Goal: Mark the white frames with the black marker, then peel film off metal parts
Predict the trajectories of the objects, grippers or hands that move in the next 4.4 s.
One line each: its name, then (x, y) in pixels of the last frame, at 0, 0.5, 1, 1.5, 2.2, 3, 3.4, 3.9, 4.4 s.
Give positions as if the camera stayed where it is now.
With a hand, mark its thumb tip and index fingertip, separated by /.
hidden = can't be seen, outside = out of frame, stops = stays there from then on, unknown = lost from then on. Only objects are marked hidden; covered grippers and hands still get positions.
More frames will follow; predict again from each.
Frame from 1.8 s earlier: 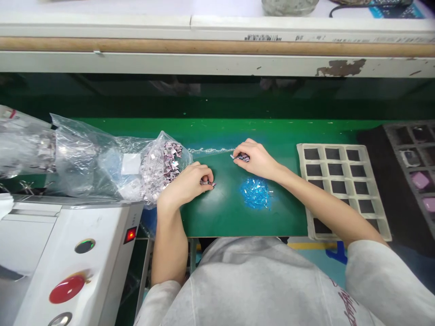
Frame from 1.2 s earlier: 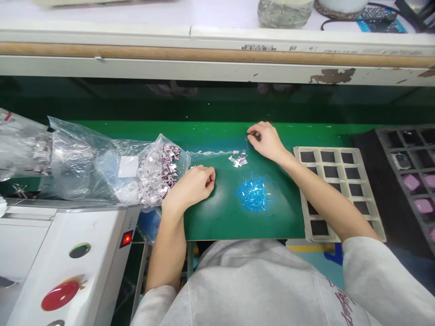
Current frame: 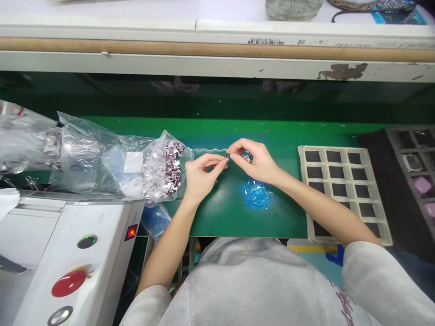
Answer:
left hand: (227, 160)/(224, 161) (228, 162)/(227, 161) (221, 177)/(219, 170) (216, 180)/(211, 182) (224, 163)/(218, 163) (226, 165)/(222, 165) (228, 167)/(224, 166) (207, 176)/(205, 174) (209, 174)/(207, 178)
right hand: (231, 155)/(231, 157) (231, 155)/(229, 155) (234, 159)/(227, 155) (238, 146)/(233, 144) (249, 136)/(246, 137) (228, 159)/(228, 163) (228, 161)/(222, 157) (232, 157)/(226, 157) (244, 136)/(241, 134)

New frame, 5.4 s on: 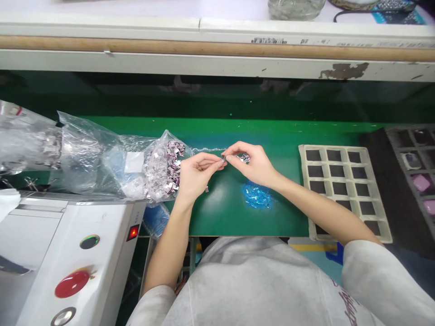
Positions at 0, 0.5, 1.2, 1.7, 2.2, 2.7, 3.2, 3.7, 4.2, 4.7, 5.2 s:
small silver metal part: hidden hidden hidden hidden (219, 167) (222, 158) (225, 158) stops
left hand: (227, 161)/(221, 161) (229, 162)/(223, 162) (214, 179)/(207, 176) (207, 172)/(208, 177) (219, 166)/(219, 166) (225, 160)/(220, 159) (228, 161)/(223, 161) (228, 162)/(224, 162) (205, 169)/(207, 169) (203, 171)/(206, 174) (208, 164)/(210, 166)
right hand: (227, 157)/(225, 159) (227, 156)/(226, 158) (232, 158)/(229, 157) (241, 140)/(238, 138) (246, 137)/(243, 134) (240, 139)/(239, 141) (226, 156)/(227, 158) (226, 155)/(225, 154) (231, 159)/(226, 156) (241, 139)/(238, 137) (246, 136)/(241, 135)

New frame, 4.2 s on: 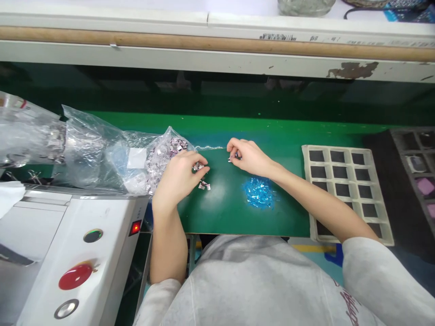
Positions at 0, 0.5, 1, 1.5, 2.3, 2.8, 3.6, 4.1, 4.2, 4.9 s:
small silver metal part: hidden hidden (215, 162) (221, 161) (223, 163) (229, 157) (229, 157) (229, 157) hidden hidden
left hand: (208, 167)/(210, 167) (206, 168)/(209, 172) (211, 162)/(213, 164) (220, 160)/(221, 162) (223, 163)/(224, 164) (203, 164)/(204, 160) (202, 163)/(209, 157) (219, 163)/(218, 163) stops
right hand: (234, 158)/(229, 154) (244, 137)/(242, 136) (249, 135)/(244, 134) (228, 155)/(227, 156) (227, 160)/(221, 155) (233, 158)/(229, 157) (247, 135)/(242, 131) (240, 137)/(238, 137) (230, 145)/(229, 145) (220, 157)/(221, 160)

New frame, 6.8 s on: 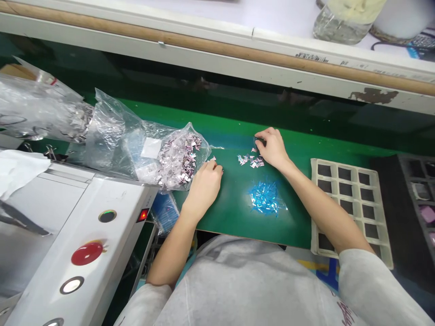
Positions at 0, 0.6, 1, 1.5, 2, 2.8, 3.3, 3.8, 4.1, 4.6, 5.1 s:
small silver metal part: hidden hidden (231, 167) (234, 168) (235, 168) (242, 160) (242, 160) hidden hidden hidden hidden
small silver metal part: hidden hidden hidden hidden hidden hidden (226, 166) (233, 166) (234, 167) (235, 168) (242, 160)
left hand: (219, 171)/(222, 173) (214, 172)/(223, 173) (231, 166)/(228, 168) (236, 167)/(231, 170) (237, 169)/(234, 170) (210, 158)/(213, 158) (226, 165)/(224, 164) (236, 168)/(232, 167) (236, 169)/(233, 169) (236, 170)/(235, 169) (213, 169)/(212, 166)
right hand: (258, 141)/(254, 139) (260, 142)/(257, 143) (239, 161)/(240, 162) (237, 164)/(236, 166) (238, 166)/(234, 159) (252, 148)/(249, 148) (258, 140)/(254, 139) (237, 163)/(238, 164) (237, 164)/(237, 166) (236, 166)/(232, 159) (247, 163)/(243, 160)

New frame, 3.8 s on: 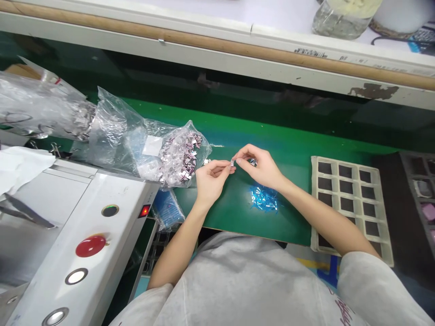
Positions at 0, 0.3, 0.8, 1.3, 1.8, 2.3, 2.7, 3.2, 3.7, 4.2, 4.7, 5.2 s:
small silver metal part: (232, 163) (234, 164) (235, 165) (241, 158) (242, 157) (242, 157) (242, 157) hidden hidden hidden hidden hidden
small silver metal part: hidden hidden hidden hidden hidden (223, 162) (231, 164) (232, 162) (235, 166) (236, 169) (241, 157) (242, 157)
left hand: (236, 165)/(231, 165) (236, 166)/(233, 166) (236, 168)/(235, 166) (213, 167)/(212, 164) (211, 157)/(214, 160) (227, 165)/(221, 162) (235, 168)/(232, 162) (236, 165)/(232, 162) (237, 167)/(234, 165) (235, 171)/(231, 166) (208, 160)/(209, 161) (218, 163)/(216, 160)
right hand: (237, 160)/(238, 161) (236, 162)/(237, 164) (236, 164)/(232, 157) (247, 160)/(243, 157) (257, 141)/(254, 138) (255, 138)/(250, 135) (254, 138)/(251, 136) (243, 153)/(243, 155) (236, 163)/(237, 165) (239, 166)/(235, 162) (246, 156)/(244, 153) (251, 137)/(247, 135)

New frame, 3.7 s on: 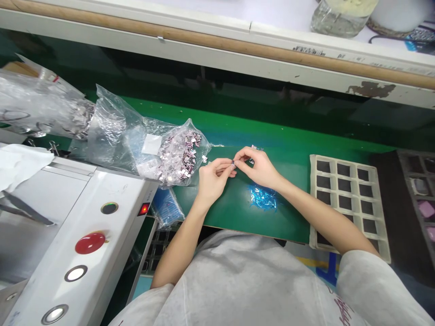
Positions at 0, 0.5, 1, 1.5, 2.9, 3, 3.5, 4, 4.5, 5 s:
small silver metal part: (234, 164) (235, 167) (240, 155) (241, 155) hidden hidden hidden hidden hidden hidden
small silver metal part: hidden hidden hidden (214, 160) (235, 167) (235, 167) (236, 167) (240, 156) stops
small silver metal part: hidden hidden hidden hidden hidden hidden hidden hidden (216, 158) (225, 160)
left hand: (236, 165)/(233, 163) (234, 169)/(230, 164) (207, 159)/(209, 160) (217, 161)/(215, 158) (237, 169)/(234, 166) (237, 169)/(234, 166) (239, 172)/(233, 166) (204, 159)/(209, 156) (218, 158)/(215, 156) (230, 163)/(224, 161)
right hand: (235, 161)/(236, 164) (238, 165)/(234, 160) (245, 154)/(243, 151) (250, 136)/(245, 133) (239, 162)/(236, 167) (239, 162)/(235, 167) (237, 166)/(231, 162) (245, 157)/(242, 154) (253, 135)/(249, 134) (255, 137)/(253, 139)

